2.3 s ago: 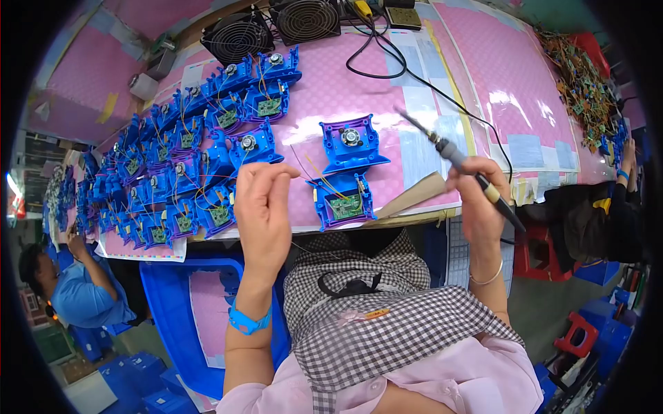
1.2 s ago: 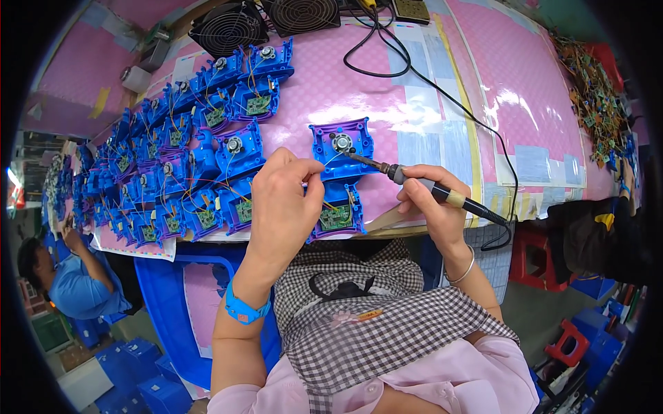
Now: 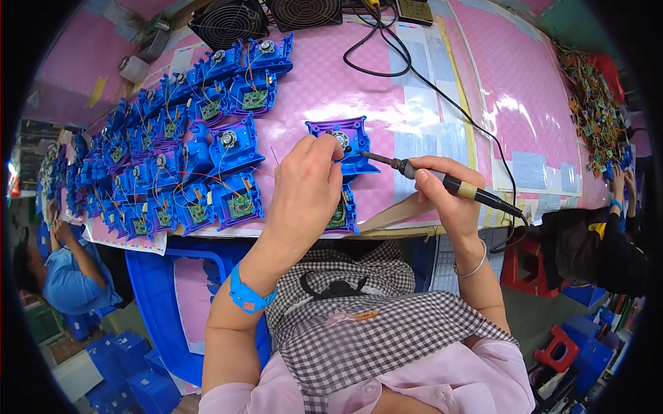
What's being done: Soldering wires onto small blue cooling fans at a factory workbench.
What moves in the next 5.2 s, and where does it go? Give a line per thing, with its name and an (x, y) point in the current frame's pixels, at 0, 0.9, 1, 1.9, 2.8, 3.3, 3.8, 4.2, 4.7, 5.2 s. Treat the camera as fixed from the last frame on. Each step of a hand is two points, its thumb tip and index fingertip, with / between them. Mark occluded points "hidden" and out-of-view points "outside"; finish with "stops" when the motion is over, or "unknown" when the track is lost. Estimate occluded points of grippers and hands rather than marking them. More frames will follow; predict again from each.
soldering iron: (435, 178) (433, 179) (433, 179) (430, 181) (441, 182) (450, 176) (439, 185) (418, 186) (419, 184) (452, 168)
thin solder wire: hidden hidden hidden (343, 161) (345, 159) (340, 158) (334, 157) (329, 156) (333, 153) (326, 157)
left hand: (334, 166)/(335, 156) (272, 169)/(259, 161) (279, 164)/(268, 163) (343, 164)/(340, 155) (346, 162)/(342, 159) (289, 169)/(284, 161) (300, 166)/(294, 164) (330, 161)/(327, 153) stops

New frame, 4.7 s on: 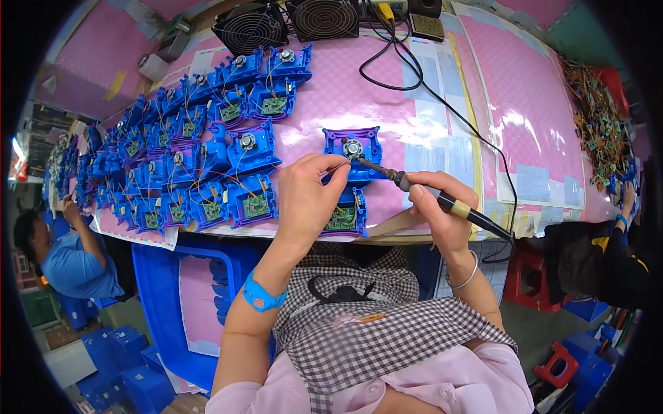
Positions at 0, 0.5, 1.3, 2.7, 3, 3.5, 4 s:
soldering iron: (427, 193) (458, 177) (494, 165) (461, 164) (431, 165) (454, 140) (432, 136)
blue two-part wired housing: (356, 176) (356, 176) (344, 166) hidden (217, 267) (213, 280) (380, 168)
left hand: (344, 168)/(344, 159) (345, 167)/(343, 160) (360, 191)/(357, 187) (232, 256)/(227, 258) (223, 265)/(213, 264) (204, 300)/(182, 277) (329, 146)/(328, 137)
right hand: (415, 188)/(410, 175) (452, 182)/(450, 162) (498, 170)/(485, 150) (472, 181)/(457, 157) (438, 175)/(421, 151) (441, 149)/(425, 136) (396, 171)/(424, 156)

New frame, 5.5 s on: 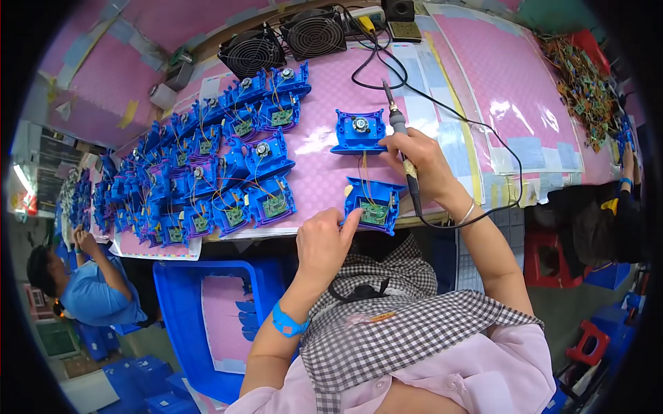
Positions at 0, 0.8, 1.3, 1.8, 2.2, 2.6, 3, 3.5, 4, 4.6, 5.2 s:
soldering iron: (401, 135) (448, 156) (424, 175) (420, 168) (417, 169) (416, 173) (442, 160) (435, 158) (431, 158) (435, 151) (435, 153)
thin solder wire: hidden (305, 220) (343, 155) (344, 154) (345, 154) (346, 153) hidden hidden hidden (323, 167) (355, 146)
left hand: (352, 211)/(335, 226) (282, 176)/(289, 171) (332, 165)/(332, 161) (333, 164)/(334, 158) unknown
right hand: (395, 154)/(392, 146) (450, 172)/(439, 141) (409, 173)/(405, 161) (405, 166)/(400, 156) (404, 168)/(399, 156) (402, 171)/(399, 158) (425, 157)/(421, 146) (415, 155)/(410, 147) (414, 155)/(408, 146) (422, 148)/(415, 139) (417, 150)/(412, 141)

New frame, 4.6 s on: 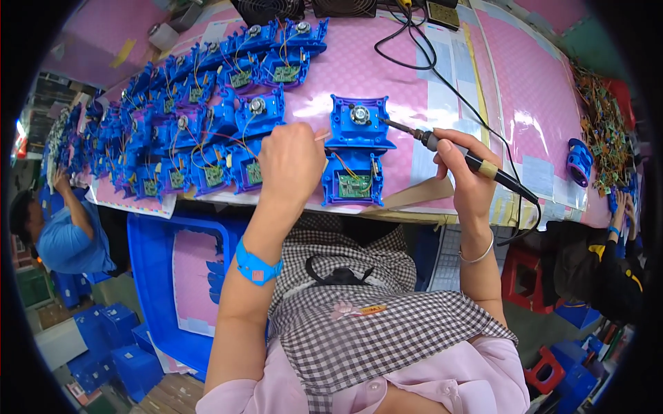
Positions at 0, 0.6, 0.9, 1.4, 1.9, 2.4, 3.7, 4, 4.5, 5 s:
soldering iron: (454, 151) (452, 153) (446, 152) (445, 153) (459, 158) (465, 152) (431, 154) (442, 156) (491, 146) (499, 161)
thin solder wire: (323, 137) (365, 123) (363, 131) (362, 131) (362, 130) (361, 132) (356, 125) (359, 124) hidden hidden
blue two-part wired housing: (355, 147) (355, 147) (355, 147) (355, 147) (355, 147) (355, 147) (355, 147) (355, 147) (355, 147) (365, 126)
left hand: (320, 134)/(301, 143) (358, 130)/(355, 126) (363, 136)/(360, 127) (363, 133)/(360, 129) (362, 133)/(357, 127) (362, 134)/(357, 127) (351, 132)/(350, 125) (352, 131)/(350, 125) (348, 133)/(344, 126) (382, 150)/(365, 146)
right hand: (440, 144)/(434, 132) (434, 144)/(430, 133) (429, 145)/(426, 133) (428, 146)/(425, 135) (444, 149)/(440, 137) (455, 148)/(452, 134) (415, 147)/(412, 135) (428, 147)/(425, 135) (487, 154)/(479, 133) (499, 166)/(479, 161)

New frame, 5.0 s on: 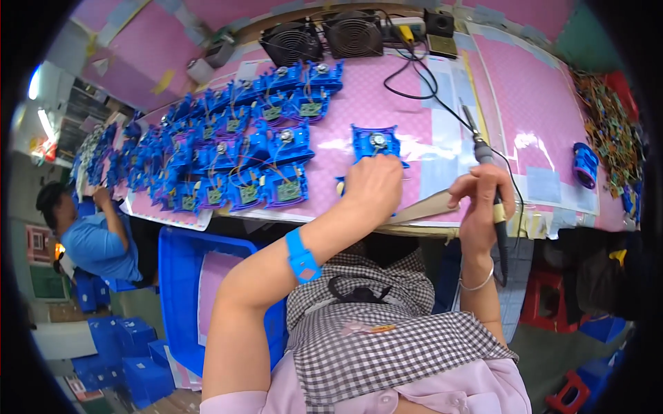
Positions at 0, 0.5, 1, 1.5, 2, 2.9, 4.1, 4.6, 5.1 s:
soldering iron: (487, 168) (496, 153) (497, 151) (484, 148) (480, 155) (436, 177) (431, 171) (426, 181) (291, 253)
blue two-part wired housing: (375, 153) (194, 43) (258, 51) hidden hidden hidden hidden hidden hidden
left hand: (392, 175)/(378, 172) (206, 49)/(203, 47) (258, 57)/(252, 58) (193, 237)/(209, 251) (306, 262)/(306, 265) (308, 261)/(310, 259) (331, 234)/(329, 225) (284, 254)/(294, 255) (271, 269)/(279, 266)
right hand: (486, 171)/(471, 171) (504, 158)/(487, 157) (500, 151)/(487, 155) (503, 154)/(476, 155) (481, 157)/(466, 161) (420, 166)/(426, 164) (418, 183)/(429, 178) (411, 180)/(417, 180) (275, 270)/(285, 261)

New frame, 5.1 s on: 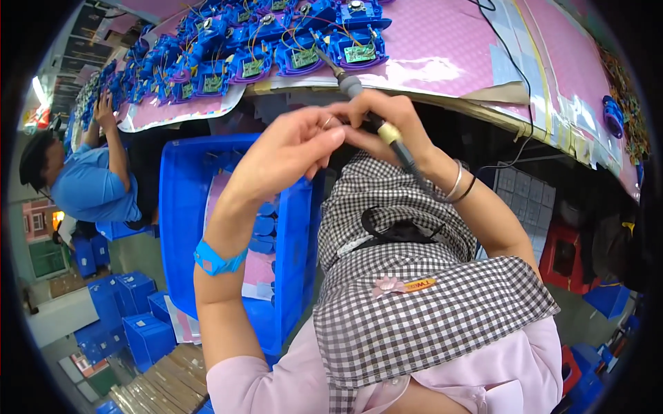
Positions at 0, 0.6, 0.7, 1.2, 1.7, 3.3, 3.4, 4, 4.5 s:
soldering iron: (369, 112) (453, 126) (485, 149) (617, 139) (590, 83) (545, 48) (548, 51) (512, 80) (511, 78)
thin solder wire: (331, 120) (382, 138) (398, 157) hidden hidden (398, 73) (403, 69) (436, 31) (439, 30)
blue two-part wired housing: (613, 116) (613, 116) (613, 116) (616, 118) (563, 64) (450, 50) stops
left hand: (340, 132)/(344, 137) (288, 136)/(349, 117) (259, 116)/(280, 115) (131, 71)/(144, 69) (206, 73)/(225, 64) (372, 7)/(389, 18) outside/(386, 10) (428, 32)/(429, 25) (429, 33)/(432, 24)
right hand: (342, 138)/(360, 122) (413, 145)/(441, 147) (444, 169)/(466, 170) (605, 116)/(618, 128) (561, 69)/(583, 73) (548, 56)/(533, 49) (560, 58)/(538, 46) (503, 71)/(497, 63) (502, 68)/(496, 61)

